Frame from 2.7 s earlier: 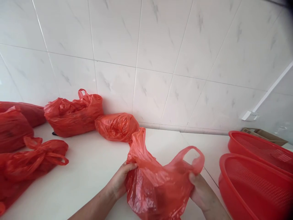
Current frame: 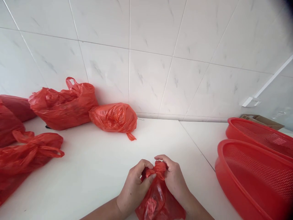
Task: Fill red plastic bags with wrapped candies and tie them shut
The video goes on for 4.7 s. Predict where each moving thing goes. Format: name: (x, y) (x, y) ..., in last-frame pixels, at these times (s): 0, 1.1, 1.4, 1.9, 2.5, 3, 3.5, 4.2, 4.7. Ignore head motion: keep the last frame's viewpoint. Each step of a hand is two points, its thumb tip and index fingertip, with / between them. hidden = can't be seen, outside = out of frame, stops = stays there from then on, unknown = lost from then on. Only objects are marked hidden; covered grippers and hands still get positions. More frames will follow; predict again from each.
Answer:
filled red plastic bag: (159, 199) (173, 186) (172, 187) (150, 182) (17, 193) stops
plump red bag of plastic bags: (114, 117) (114, 117) (114, 117) (114, 117) (114, 117) (116, 118) (143, 139) (159, 146) (149, 142)
left hand: (151, 175)/(152, 174) (169, 219)/outside outside/(180, 219) (149, 192)/(152, 185) (70, 189)/(80, 152) (115, 130)/(118, 124) (125, 123)/(125, 125) (151, 157)/(158, 133) (132, 138)/(141, 131)
right hand: (158, 168)/(154, 161) (179, 154)/(174, 149) (176, 153)/(174, 152) unknown

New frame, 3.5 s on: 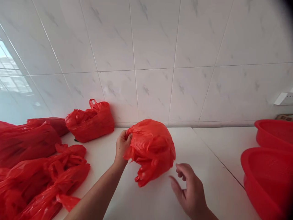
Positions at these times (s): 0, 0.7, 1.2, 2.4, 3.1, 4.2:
plump red bag of plastic bags: (150, 149) (162, 155) (156, 151) (124, 132) stops
crumpled bunch of red plastic bags: hidden hidden hidden (170, 140) (160, 132) (155, 128)
thin red plastic bag: hidden hidden hidden (200, 142) (184, 144) (176, 147)
left hand: (134, 134)/(134, 135) (160, 167)/(165, 142) (142, 148)/(151, 141) (178, 174)/(179, 157) (170, 157)/(169, 147) (165, 149)/(164, 149)
right hand: (170, 178)/(174, 165) (174, 167)/(177, 170) (180, 169)/(183, 170) (190, 161)/(190, 161) (194, 162)/(193, 166) (191, 160)/(189, 156)

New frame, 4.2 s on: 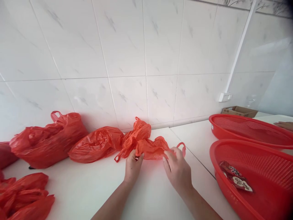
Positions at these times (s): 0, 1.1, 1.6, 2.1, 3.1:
thin red plastic bag: (153, 150) (152, 171) (138, 185) (145, 193) (148, 185)
left hand: (144, 153)/(144, 154) (119, 176)/(124, 181) unknown
right hand: (166, 158)/(164, 155) (166, 166)/(166, 168) (159, 193)/(151, 165) (163, 179)/(161, 178) (160, 204)/(153, 169)

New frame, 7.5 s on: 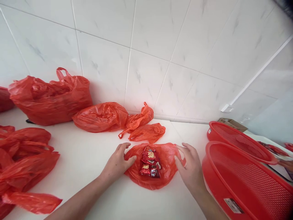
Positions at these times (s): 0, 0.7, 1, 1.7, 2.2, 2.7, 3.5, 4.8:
thin red plastic bag: (151, 166) (167, 158) (173, 154) (173, 173) (172, 174) (172, 175) (163, 172) (166, 158)
handful of wrapped candies: (150, 163) (158, 156) hidden hidden hidden hidden hidden hidden
left hand: (134, 154)/(131, 147) (126, 119)/(122, 115) (132, 121)/(126, 112) (143, 135)/(136, 135) (171, 167)/(172, 154) (152, 150)/(157, 153) (144, 144)/(150, 147) (164, 184)/(171, 162)
right hand: (177, 156)/(177, 147) (202, 129)/(199, 135) (203, 125)/(202, 123) (198, 138)/(184, 128) (167, 142)/(165, 156) (185, 152)/(162, 153) (168, 143)/(160, 136) (167, 143)/(165, 141)

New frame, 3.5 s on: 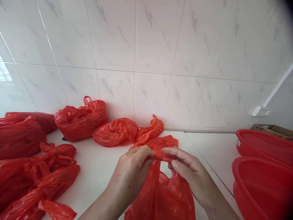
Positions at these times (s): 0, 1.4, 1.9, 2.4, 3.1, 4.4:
thin red plastic bag: (161, 193) (174, 177) (80, 169) (37, 174) (40, 172) (40, 172)
thin red plastic bag: (163, 142) (163, 142) (163, 142) (163, 142) (154, 165) (162, 164)
left hand: (147, 159)/(152, 162) (176, 211)/(183, 182) (68, 157)/(82, 155) (41, 185)/(42, 168) (152, 198)/(146, 156) (140, 170)/(140, 176)
right hand: (170, 159)/(162, 150) (180, 158)/(179, 155) (177, 157)/(176, 155) (161, 161)/(162, 148) (162, 174)/(160, 171) (180, 160)/(181, 157)

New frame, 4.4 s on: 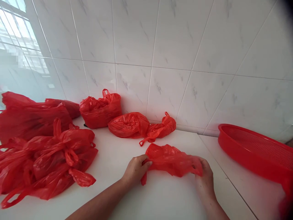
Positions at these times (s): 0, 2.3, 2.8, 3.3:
thin red plastic bag: (172, 161) (168, 180) (165, 184) (166, 184)
left hand: (150, 162)/(149, 168) (145, 181)/(157, 174) unknown
right hand: (192, 161)/(193, 158) (182, 172)/(174, 172) (194, 158)/(185, 156) (173, 179)/(171, 176)

